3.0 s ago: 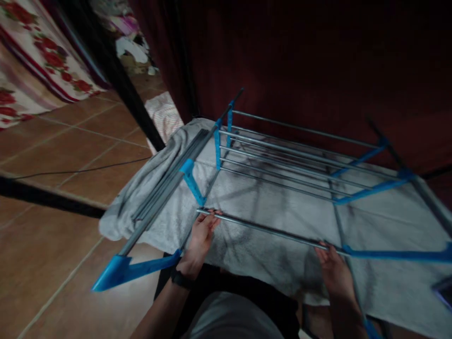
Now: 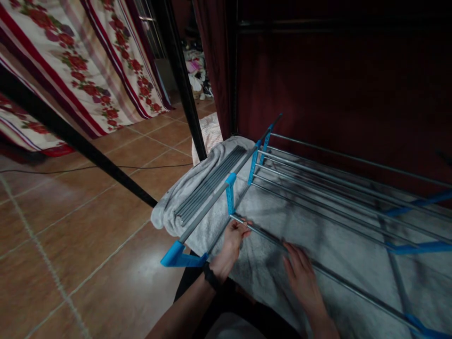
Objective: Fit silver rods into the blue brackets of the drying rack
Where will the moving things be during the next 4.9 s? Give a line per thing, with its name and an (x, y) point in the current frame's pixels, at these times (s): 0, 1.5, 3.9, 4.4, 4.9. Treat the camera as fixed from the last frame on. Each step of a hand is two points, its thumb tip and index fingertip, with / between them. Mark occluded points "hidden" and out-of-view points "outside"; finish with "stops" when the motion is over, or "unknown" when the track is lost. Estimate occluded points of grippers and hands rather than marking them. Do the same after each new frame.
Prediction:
silver metal rod: (305, 258) (303, 255) (305, 249) (311, 239) (316, 230)
drying rack with blue brackets: (311, 209) (310, 208) (315, 212) (320, 204) (325, 196)
left hand: (249, 222)/(245, 222) (231, 218)/(235, 211) (236, 207)/(235, 206) unknown
right hand: (287, 262)/(284, 248) (283, 251)/(272, 237) outside unknown

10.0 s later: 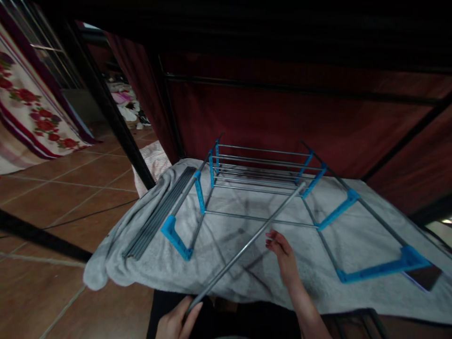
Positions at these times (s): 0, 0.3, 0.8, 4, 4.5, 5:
silver metal rod: (244, 250) (272, 257) (262, 242) (257, 234) (265, 235) (270, 237)
left hand: (204, 303)/(203, 307) (223, 281)/(223, 282) (231, 248)/(233, 246) (210, 222)/(205, 225) (223, 225)/(219, 225) (216, 221)/(214, 225)
right hand: (274, 242)/(272, 235) (297, 241)/(297, 237) (313, 237)/(316, 240) unknown

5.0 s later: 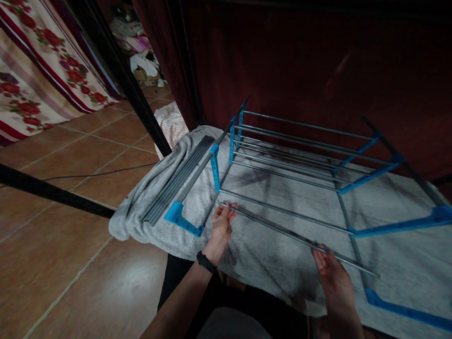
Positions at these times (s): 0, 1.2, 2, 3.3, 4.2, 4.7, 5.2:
silver metal rod: (290, 234) (273, 226) (261, 222) (271, 231) (276, 219) (277, 180) (313, 223)
left hand: (229, 204)/(227, 207) (257, 219)/(252, 220) (256, 222)/(251, 219) (275, 234)/(269, 232) (299, 234)/(295, 230) (299, 209)/(297, 187) (297, 230)/(322, 222)
right hand: (328, 254)/(327, 253) (317, 249)/(316, 248) (320, 247)/(324, 254) (308, 245)/(308, 246) (306, 240)/(306, 241) (305, 244)/(300, 238) (320, 252)/(316, 249)

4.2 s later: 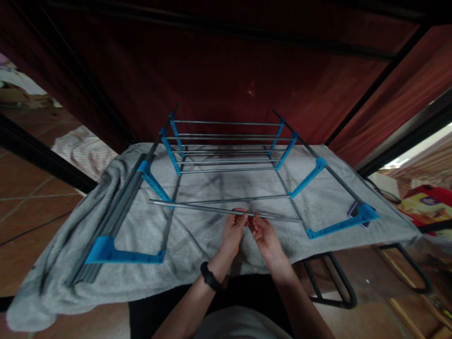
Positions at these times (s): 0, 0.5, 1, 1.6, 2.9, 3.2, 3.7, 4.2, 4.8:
silver metal rod: (230, 211) (211, 178) (250, 201) (229, 229) (231, 230) (231, 230) (231, 230) (228, 229) (226, 230)
left hand: (248, 215)/(246, 213) (235, 195)/(229, 178) (241, 212)/(256, 197) (233, 235)/(243, 225) (233, 237)/(239, 227) (233, 236)/(239, 227) (233, 236)/(238, 227) (231, 235)/(238, 226) (230, 235)/(238, 225)
right hand: (255, 217)/(257, 218) (253, 221)/(250, 217) (268, 221)/(267, 221) (270, 246)/(266, 237) stops

